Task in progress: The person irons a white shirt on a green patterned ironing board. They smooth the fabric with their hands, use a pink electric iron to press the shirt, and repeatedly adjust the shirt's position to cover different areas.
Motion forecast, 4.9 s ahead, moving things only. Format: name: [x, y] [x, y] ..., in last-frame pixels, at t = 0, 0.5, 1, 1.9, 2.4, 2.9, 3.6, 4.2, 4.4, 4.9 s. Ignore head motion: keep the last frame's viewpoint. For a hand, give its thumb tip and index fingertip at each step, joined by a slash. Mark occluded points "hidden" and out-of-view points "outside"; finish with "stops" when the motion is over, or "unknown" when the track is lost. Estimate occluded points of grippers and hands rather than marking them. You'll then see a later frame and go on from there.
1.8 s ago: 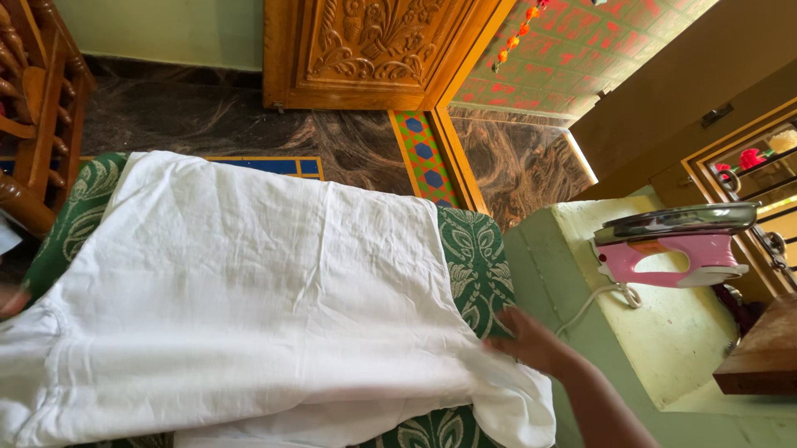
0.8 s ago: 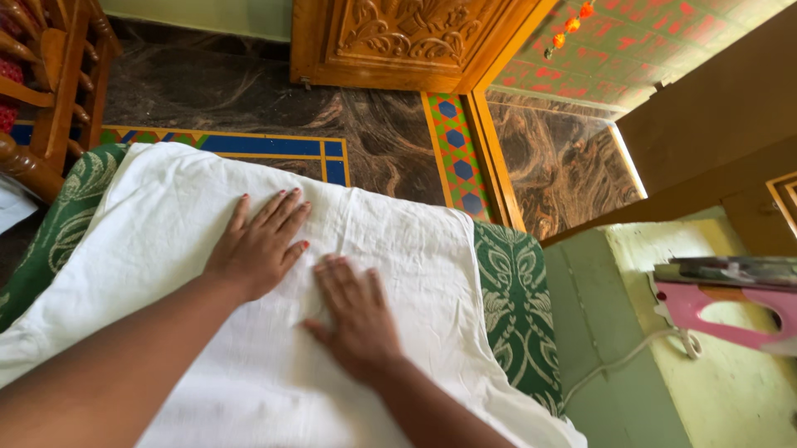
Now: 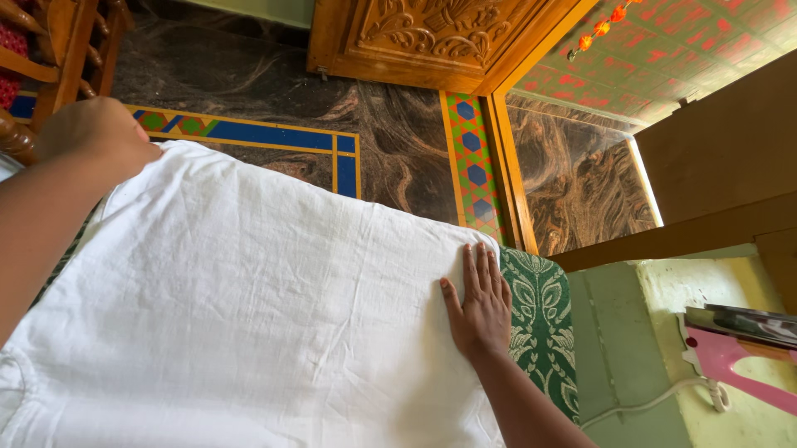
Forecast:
pink electric iron: [747, 352] [747, 352] [747, 352] [747, 352] [747, 352] [747, 352] [791, 332] [468, 393] [462, 407] [468, 364]
left hand: [159, 154]/[136, 149] [117, 119]/[113, 118] [360, 290]/[366, 245] [308, 301]/[301, 251] [294, 309]/[289, 255] [319, 323]/[319, 267] [323, 325]/[328, 273] [315, 332]/[321, 278] stops
right hand: [444, 280]/[470, 244] [444, 279]/[468, 242] [447, 281]/[471, 243] [291, 391]/[304, 325] [452, 346]/[482, 306] [738, 401]/outside outside [487, 415]/[500, 382] outside/[483, 401] [464, 387]/[493, 345]

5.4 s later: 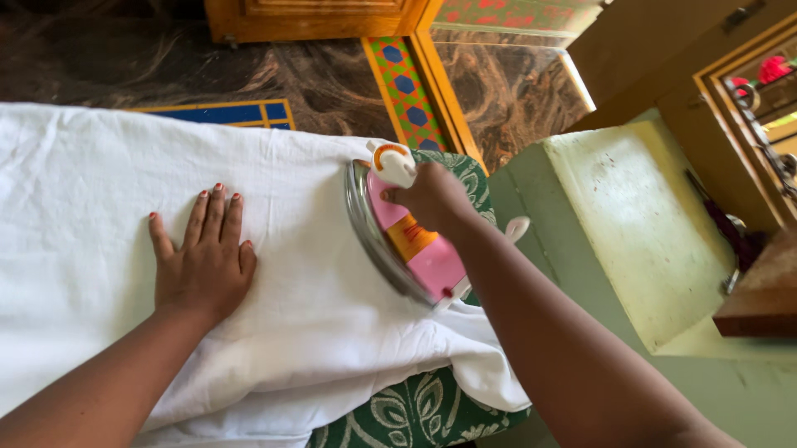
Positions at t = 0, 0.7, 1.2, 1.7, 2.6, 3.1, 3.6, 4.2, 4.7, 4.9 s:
pink electric iron: [401, 230] [393, 194] [401, 167] [340, 153] [285, 218] [290, 155] [273, 254] [276, 276] [286, 190] [289, 169]
left hand: [242, 244]/[233, 197] [282, 195]/[271, 150] [278, 191]/[265, 149] [273, 180]/[260, 141] [221, 176]/[218, 141] [225, 178]/[223, 141] [216, 174]/[216, 134] [217, 178]/[217, 138] [224, 175]/[222, 136] [226, 176]/[222, 137]
right hand: [380, 198]/[407, 193] [370, 155]/[407, 160] [385, 118]/[408, 131] [312, 95]/[340, 107] [271, 176]/[295, 201] [270, 105]/[288, 121] [258, 207]/[288, 241] [258, 230]/[288, 253] [266, 141]/[294, 167] [263, 121]/[294, 144]

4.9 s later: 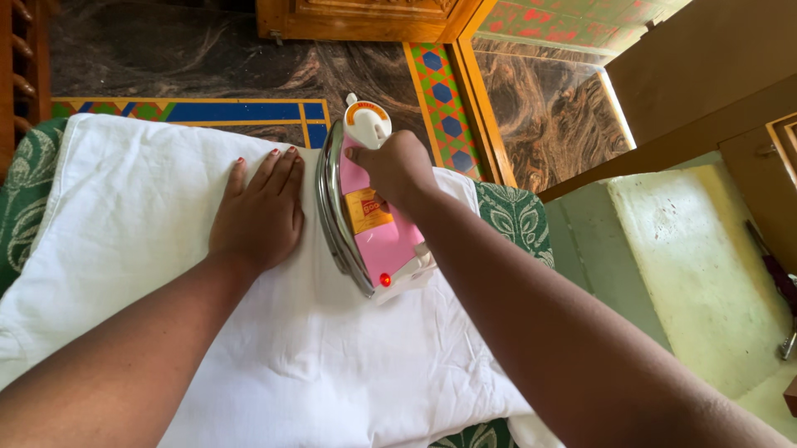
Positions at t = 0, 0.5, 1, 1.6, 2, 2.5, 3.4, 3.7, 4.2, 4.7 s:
white shirt: [255, 292] [255, 292] [255, 292] [255, 292] [255, 292] [255, 292] [255, 292] [255, 292] [255, 292] [253, 312]
pink electric iron: [369, 205] [428, 207] [416, 314] [420, 296] [446, 210] [459, 254] [470, 214] [468, 190] [458, 307] [503, 342]
left hand: [295, 201]/[295, 158] [333, 224]/[328, 181] [306, 212]/[303, 165] [300, 219]/[301, 175] [303, 226]/[304, 183] [304, 230]/[317, 193] [357, 247]/[341, 205] [355, 248]/[342, 205] [335, 239]/[336, 203] [413, 217]/[430, 204]
right hand: [346, 151]/[372, 175] [413, 159]/[435, 172] [410, 327]/[403, 285] [396, 283]/[413, 254] [427, 184]/[446, 164] [441, 246]/[440, 215] [451, 198]/[463, 159] [453, 167]/[455, 151] [460, 300]/[448, 282] [506, 377]/[496, 351]

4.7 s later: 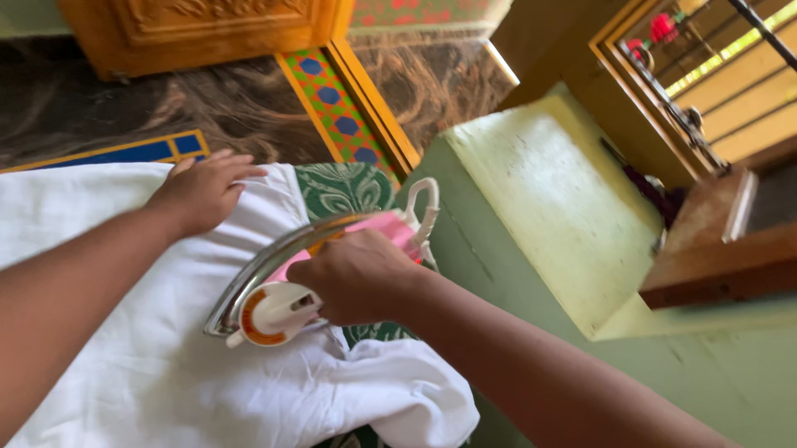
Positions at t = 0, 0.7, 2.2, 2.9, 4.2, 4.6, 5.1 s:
white shirt: [106, 336] [163, 317] [90, 336] stops
pink electric iron: [314, 276] [492, 266] [256, 288] [285, 268] [255, 348] [311, 320] [229, 339]
left hand: [240, 190]/[260, 174] [284, 145]/[285, 137] [141, 199]/[147, 179] [69, 224]/[90, 192] [128, 235]/[132, 194] [129, 238]/[132, 199] [37, 279]/[21, 235]
right hand: [324, 309]/[310, 287] [516, 279]/[520, 251] [225, 309]/[236, 264] [282, 282]/[256, 245] [262, 343]/[218, 334] [311, 333]/[290, 301] [227, 362]/[216, 330]

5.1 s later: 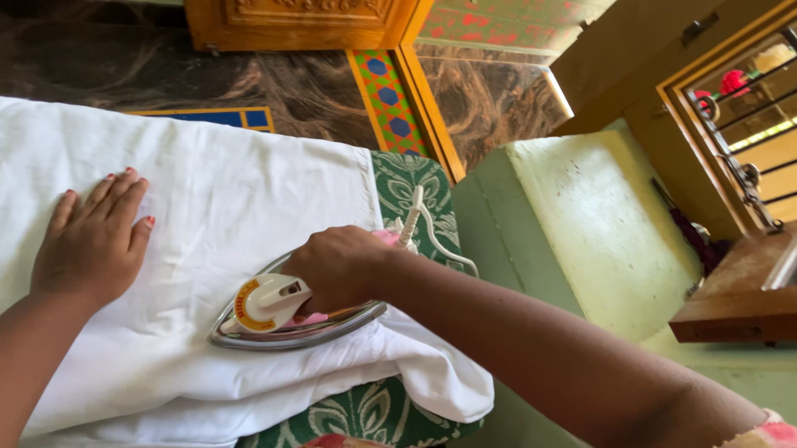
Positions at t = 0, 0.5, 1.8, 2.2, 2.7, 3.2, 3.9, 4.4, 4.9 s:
pink electric iron: [305, 302] [280, 301] [291, 274] [191, 328] [217, 218] [221, 162] [198, 315] [292, 174] [268, 303]
left hand: [146, 222]/[139, 182] [154, 252]/[137, 212] [115, 264]/[130, 234] [108, 204]/[127, 185] [82, 280]/[52, 235] [65, 279]/[63, 239] [44, 283]/[41, 244] [99, 288]/[81, 240] [90, 280]/[80, 233]
right hand: [303, 321]/[293, 292] [268, 325]/[267, 284] [268, 251]/[283, 230] [164, 351]/[170, 297] [173, 195]/[214, 163] [175, 127]/[217, 119] [172, 333]/[188, 286] [262, 144]/[293, 133] [240, 310]/[248, 273]

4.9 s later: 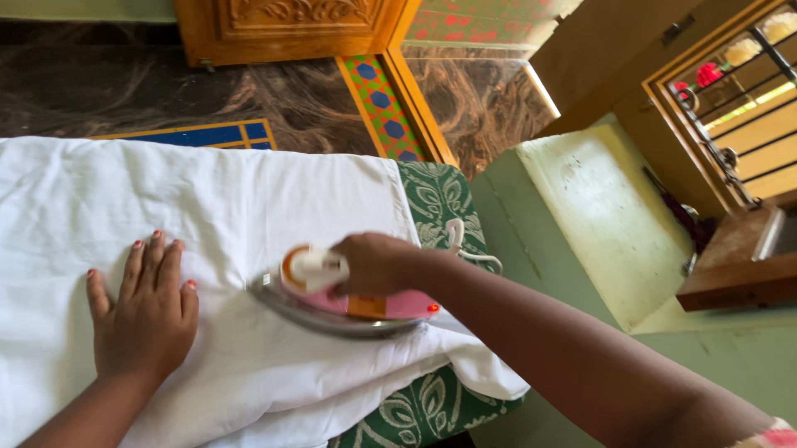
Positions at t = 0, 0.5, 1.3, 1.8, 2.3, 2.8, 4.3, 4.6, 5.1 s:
white shirt: [187, 292] [187, 292] [187, 292] [187, 292] [187, 292] [220, 296] [269, 298] [267, 295] [268, 291]
pink electric iron: [351, 296] [362, 246] [366, 206] [363, 280] [218, 304] [178, 286] [124, 255] [152, 192] [88, 289]
left hand: [187, 286]/[173, 244] [248, 258]/[233, 215] [258, 254]/[242, 211] [137, 290]/[97, 252] [32, 288]/[48, 260] outside [109, 144]/[96, 149] [107, 141]/[86, 144] [91, 143]/[83, 137]
right hand: [332, 303]/[327, 271] [342, 236]/[351, 207] [341, 184]/[354, 175] [337, 271]/[350, 246] [178, 317]/[191, 275] [137, 302]/[158, 257] [92, 273]/[118, 228] [99, 167]/[141, 142] [32, 253]/[89, 274]

